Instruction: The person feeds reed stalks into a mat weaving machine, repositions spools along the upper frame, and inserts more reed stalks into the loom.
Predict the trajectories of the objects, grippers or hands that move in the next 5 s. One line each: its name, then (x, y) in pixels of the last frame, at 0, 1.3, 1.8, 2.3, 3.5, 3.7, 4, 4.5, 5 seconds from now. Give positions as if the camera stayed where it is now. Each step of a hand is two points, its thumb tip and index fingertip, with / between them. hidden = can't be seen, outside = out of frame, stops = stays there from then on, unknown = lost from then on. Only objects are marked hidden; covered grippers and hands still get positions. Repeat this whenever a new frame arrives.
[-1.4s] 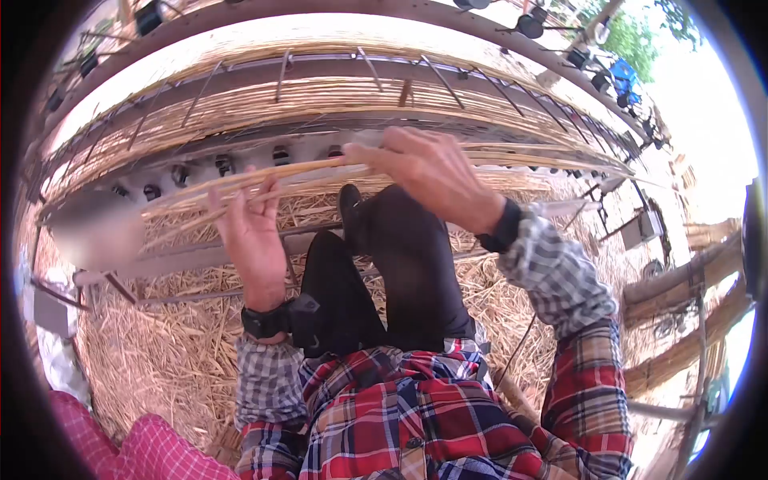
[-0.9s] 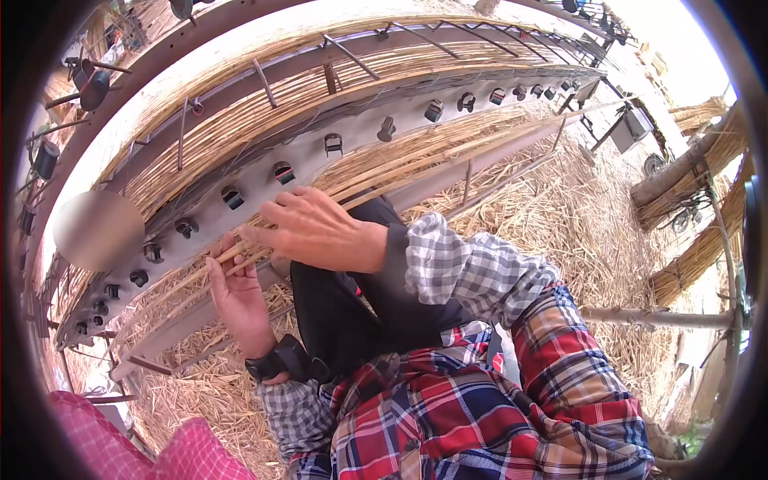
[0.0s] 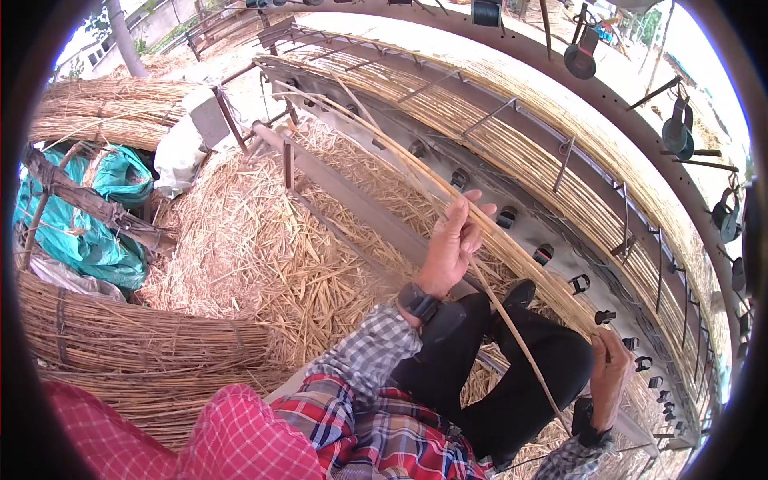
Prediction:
bunch of long reed stalks: (516, 258) (543, 327) (537, 328) (505, 328) (531, 329) (529, 327) (529, 327) (528, 331) (514, 314)
short reed stalk: (478, 274) (423, 271) (424, 271) (415, 267) (410, 269) (410, 271) (407, 271) (396, 275) (395, 266)
left hand: (460, 202)/(478, 196) (393, 201)/(409, 198) (392, 205)/(407, 200) (389, 207)/(404, 201) (384, 209)/(398, 204) (382, 210)/(396, 204) (378, 209)/(393, 203) (358, 204)/(371, 194) (334, 192)/(353, 179)
right hand: (601, 337)/(603, 331) (581, 355)/(588, 357) (573, 353)/(581, 352) unknown

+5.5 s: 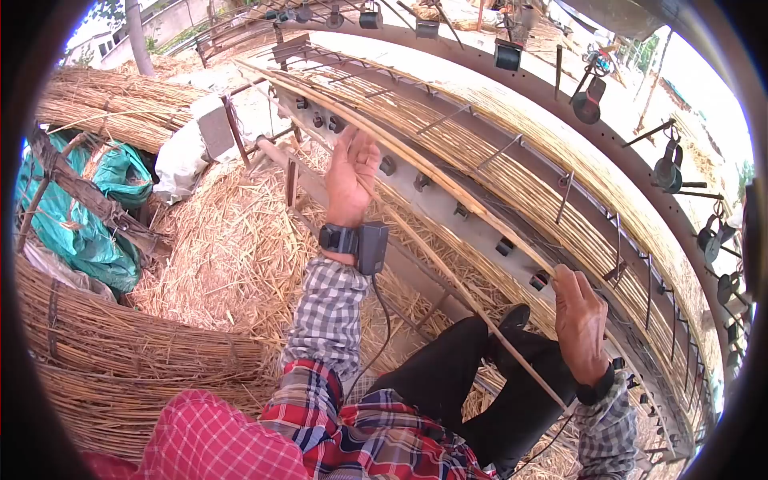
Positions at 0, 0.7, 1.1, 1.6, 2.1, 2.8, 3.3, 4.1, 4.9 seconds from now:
bunch of long reed stalks: (480, 210) (528, 220) (512, 220) (504, 208) (519, 217) (532, 225) (505, 210) (492, 207) (593, 259)
short reed stalk: (414, 234) (404, 202) hidden hidden hidden (444, 186) (431, 172) (430, 174) (420, 170)
left hand: (333, 140)/(347, 128) (391, 144)/(390, 132) (418, 146)/(421, 136) (432, 155)/(431, 142) (419, 132)/(420, 123) (415, 115)/(420, 115) (400, 109)/(401, 111) (405, 106)/(408, 111) (397, 92)/(408, 91)
right hand: (557, 289)/(560, 272) (532, 254)/(536, 236) (501, 239)/(509, 223) (488, 228)/(495, 213) (522, 256)/(526, 214) (598, 323)/(605, 297) (611, 345)/(617, 326) (565, 311)/(569, 290) (640, 325)/(642, 318)

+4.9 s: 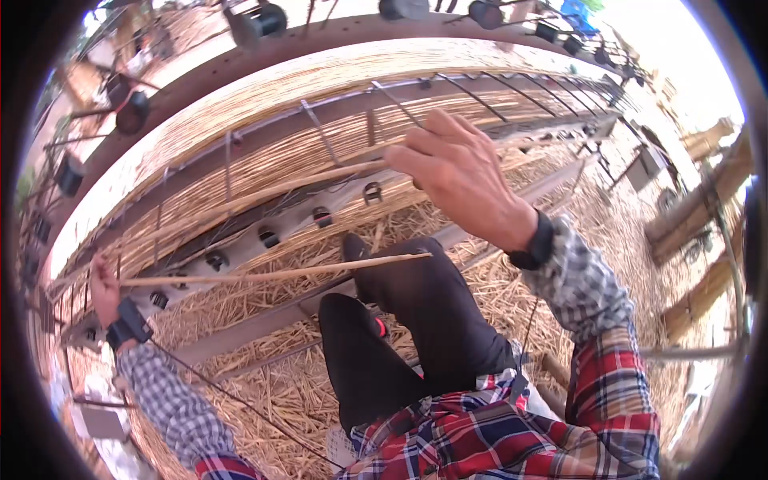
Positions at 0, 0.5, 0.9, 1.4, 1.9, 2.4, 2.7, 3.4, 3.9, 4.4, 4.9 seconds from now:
bunch of long reed stalks: (300, 182) (301, 148) hidden hidden hidden hidden hidden hidden hidden hidden hidden
short reed stalk: (168, 280) (191, 276) (213, 268) (369, 238) (336, 128) (642, 198) (619, 182) (600, 110) (579, 82) hidden hidden
left hand: (95, 263)/(97, 252) (104, 254)/(105, 238) (97, 280)/(95, 260) (85, 273)/(111, 148) (508, 275)/(481, 219) (479, 277)/(482, 269) (479, 283)/(484, 276) (477, 295)/(489, 282) (492, 287)/(504, 272) (489, 285)/(493, 279) (475, 281)/(457, 299)
right hand: (417, 169)/(407, 162) (387, 142)/(373, 121) (379, 254)/(363, 218) (517, 228)/(516, 210) (532, 241)/(534, 232) (593, 234)/(586, 231) (601, 200)/(595, 197) (583, 112)/(579, 108) (574, 85)/(569, 93) (578, 224)/(574, 219) (523, 355)/(522, 349)

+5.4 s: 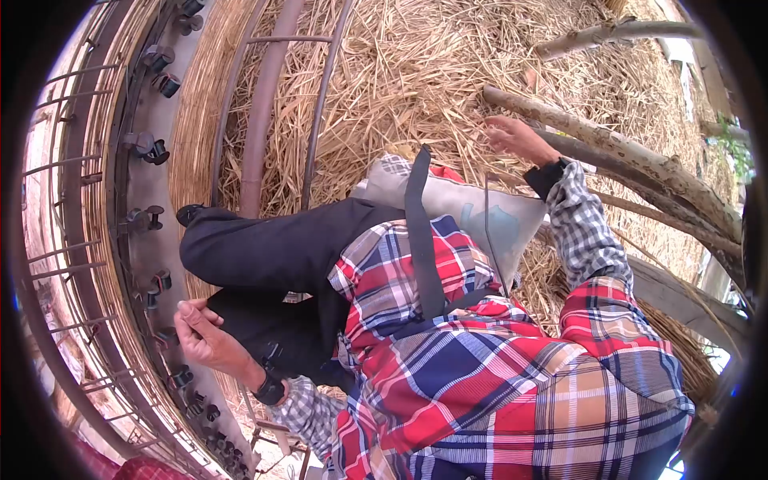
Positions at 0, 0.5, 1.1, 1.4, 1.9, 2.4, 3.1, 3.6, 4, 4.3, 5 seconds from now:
long reed stalk: hidden hidden (619, 39) outside (172, 361) (157, 324) (142, 242) (58, 224) (55, 211) (45, 176) (153, 24)
left hand: (181, 303)/(205, 304) (171, 275)/(192, 276) (185, 235)/(201, 240) (121, 215)/(95, 160) unknown
right hand: (490, 133)/(484, 126) (557, 210)/(563, 203) (502, 116)/(501, 114) (408, 101)/(401, 102) (333, 119)/(335, 117) (185, 295)/(171, 292) unknown

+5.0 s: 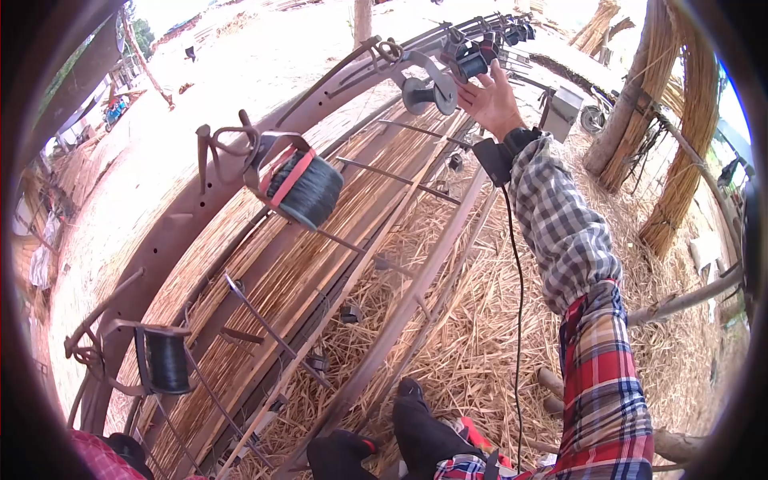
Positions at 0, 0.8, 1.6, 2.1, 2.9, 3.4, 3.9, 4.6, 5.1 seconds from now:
long reed stalk: (360, 266) (372, 281) (358, 364) (349, 359) (304, 295) hidden hidden hidden hidden
gray twine spool: (506, 39) outside (450, 166) (448, 241) hidden hidden hidden hidden hidden
left hand: (200, 478)/(203, 468) outside outside outside (165, 469)/(167, 459) (164, 445)/(163, 445) (169, 428)/(168, 415) (301, 433)/(311, 419) (365, 408)/(377, 401)
right hand: (499, 64)/(471, 71) (475, 2)/outside (455, 182)/(438, 164) (445, 167)/(453, 170) (404, 188)/(384, 169) (463, 222)/(447, 212) (479, 295)/(468, 288) (506, 378)/(501, 377) (518, 442)/(515, 440)

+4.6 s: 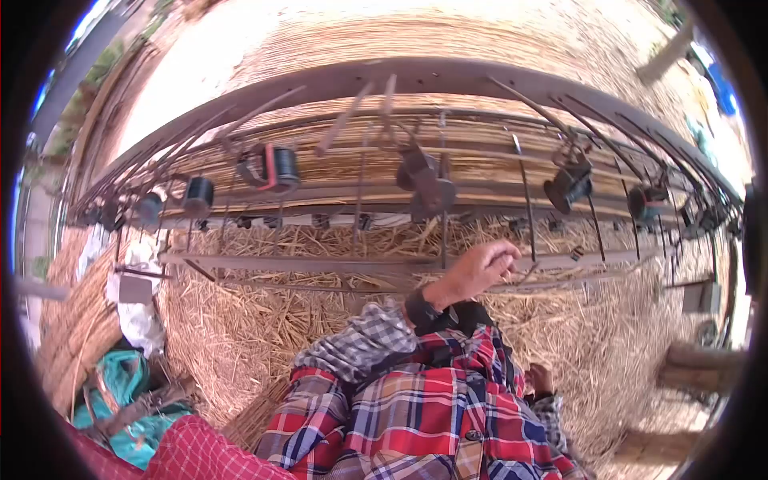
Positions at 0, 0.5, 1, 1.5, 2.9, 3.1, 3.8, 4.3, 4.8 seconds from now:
left hand: (511, 260)/(517, 259) (536, 284)/(538, 287) (543, 306)/(545, 309) (654, 259)/(659, 249) (723, 217)/(718, 219) (719, 223)/(714, 224) (720, 245)/(715, 245) (720, 246)/(715, 247) unknown
right hand: (531, 365)/(528, 362) (483, 410)/(482, 406) (506, 392)/(507, 387) (574, 395)/(574, 390) unknown

